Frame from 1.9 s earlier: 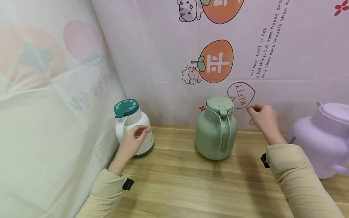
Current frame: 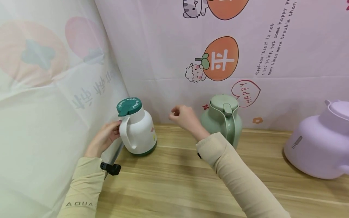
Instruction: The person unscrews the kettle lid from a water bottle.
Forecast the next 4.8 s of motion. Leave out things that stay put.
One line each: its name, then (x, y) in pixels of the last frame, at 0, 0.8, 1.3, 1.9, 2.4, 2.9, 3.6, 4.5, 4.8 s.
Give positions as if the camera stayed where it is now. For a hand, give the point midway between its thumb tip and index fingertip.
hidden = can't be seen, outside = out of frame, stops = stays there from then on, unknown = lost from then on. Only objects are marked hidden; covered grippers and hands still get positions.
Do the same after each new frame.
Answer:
white kettle: (139, 131) (138, 134) (138, 135) (144, 136) (149, 138) (153, 139) (165, 142) (173, 143) (173, 143)
teal kettle lid: (129, 106) (129, 107) (131, 108) (137, 109) (142, 109) (148, 110) (160, 111) (170, 113) (169, 112)
left hand: (127, 122) (134, 123) (138, 124) (144, 125) (145, 127) (152, 129) (163, 132) (172, 133) (171, 134)
right hand: (174, 114) (147, 116) (141, 114) (142, 111) (146, 111) (153, 111) (165, 113) (173, 115) (173, 112)

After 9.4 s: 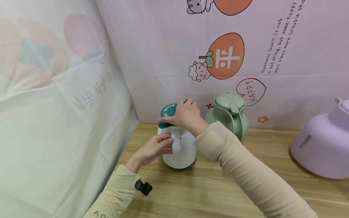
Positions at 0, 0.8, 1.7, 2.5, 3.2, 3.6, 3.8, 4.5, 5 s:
right hand: (174, 113) (175, 115) (178, 114) (185, 113) (183, 115) (185, 114) (182, 109) (173, 112) (173, 115)

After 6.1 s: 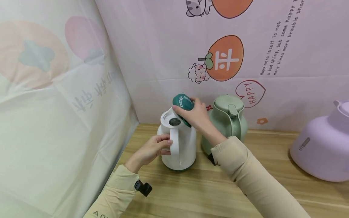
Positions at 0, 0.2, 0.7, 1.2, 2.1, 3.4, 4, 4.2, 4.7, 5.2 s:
white kettle: (178, 144) (177, 144) (178, 144) (177, 144) (176, 142) (153, 135) (148, 134) stops
teal kettle lid: (184, 105) (190, 107) (199, 126) (202, 136) (203, 148) (179, 145) (175, 145) (172, 144) (172, 146) (173, 149)
left hand: (178, 140) (178, 141) (178, 140) (178, 137) (176, 137) (149, 129) (143, 129) (141, 128) (138, 128) (137, 129)
right hand: (187, 102) (195, 104) (205, 119) (209, 130) (210, 143) (185, 141) (181, 142) (180, 141) (180, 144) (181, 148)

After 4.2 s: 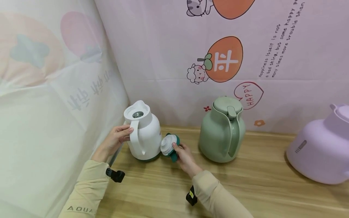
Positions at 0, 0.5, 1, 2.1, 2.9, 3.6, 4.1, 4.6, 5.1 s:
teal kettle lid: (170, 145) (169, 148) (170, 150) (172, 153) (184, 157) stops
left hand: (139, 129) (135, 128) (135, 130) (134, 125) (144, 118) (188, 132) (221, 135) (231, 127) (231, 125)
right hand: (178, 142) (177, 146) (179, 150) (183, 155) (186, 144) (218, 117) (240, 98) (232, 100) (230, 103)

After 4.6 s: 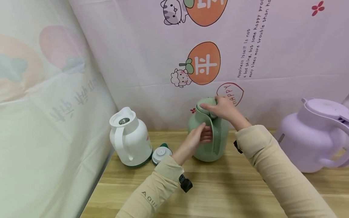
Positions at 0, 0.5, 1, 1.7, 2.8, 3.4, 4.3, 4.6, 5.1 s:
sage green kettle lid: (209, 105) (209, 106) (207, 106) (206, 107) (203, 108) stops
left hand: (213, 126) (213, 124) (212, 127) (211, 126) (208, 129) (206, 133) stops
right hand: (213, 101) (211, 103) (210, 105) (210, 106) (207, 107) (206, 106) stops

